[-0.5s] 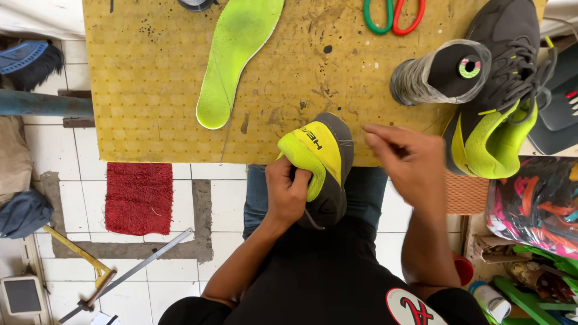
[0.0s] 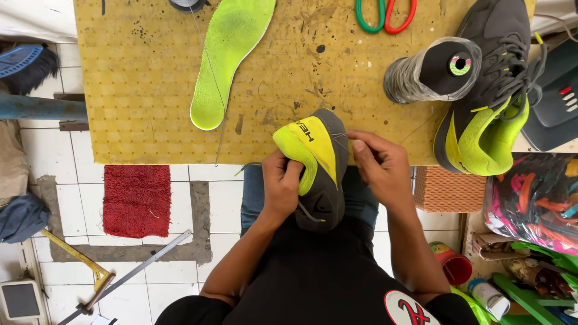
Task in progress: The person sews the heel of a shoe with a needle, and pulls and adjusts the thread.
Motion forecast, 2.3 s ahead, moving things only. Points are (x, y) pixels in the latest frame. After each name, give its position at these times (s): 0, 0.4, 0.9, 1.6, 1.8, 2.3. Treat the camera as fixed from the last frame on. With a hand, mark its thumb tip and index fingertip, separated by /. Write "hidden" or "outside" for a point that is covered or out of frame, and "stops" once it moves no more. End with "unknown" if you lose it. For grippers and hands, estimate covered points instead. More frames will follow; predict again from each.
thin sewing thread: (343, 135) (342, 132) (357, 170) (364, 169) (359, 154) (348, 149)
left hand: (294, 157)/(306, 162) (292, 153)/(306, 157) (291, 150)/(306, 154) (291, 149)/(304, 165) (289, 151)/(296, 173) (290, 154)/(296, 176)
right hand: (357, 140)/(347, 138) (357, 133)/(348, 141) (377, 190)/(377, 197) (395, 185)/(378, 176) (382, 157)/(368, 156) (343, 159)/(355, 127)

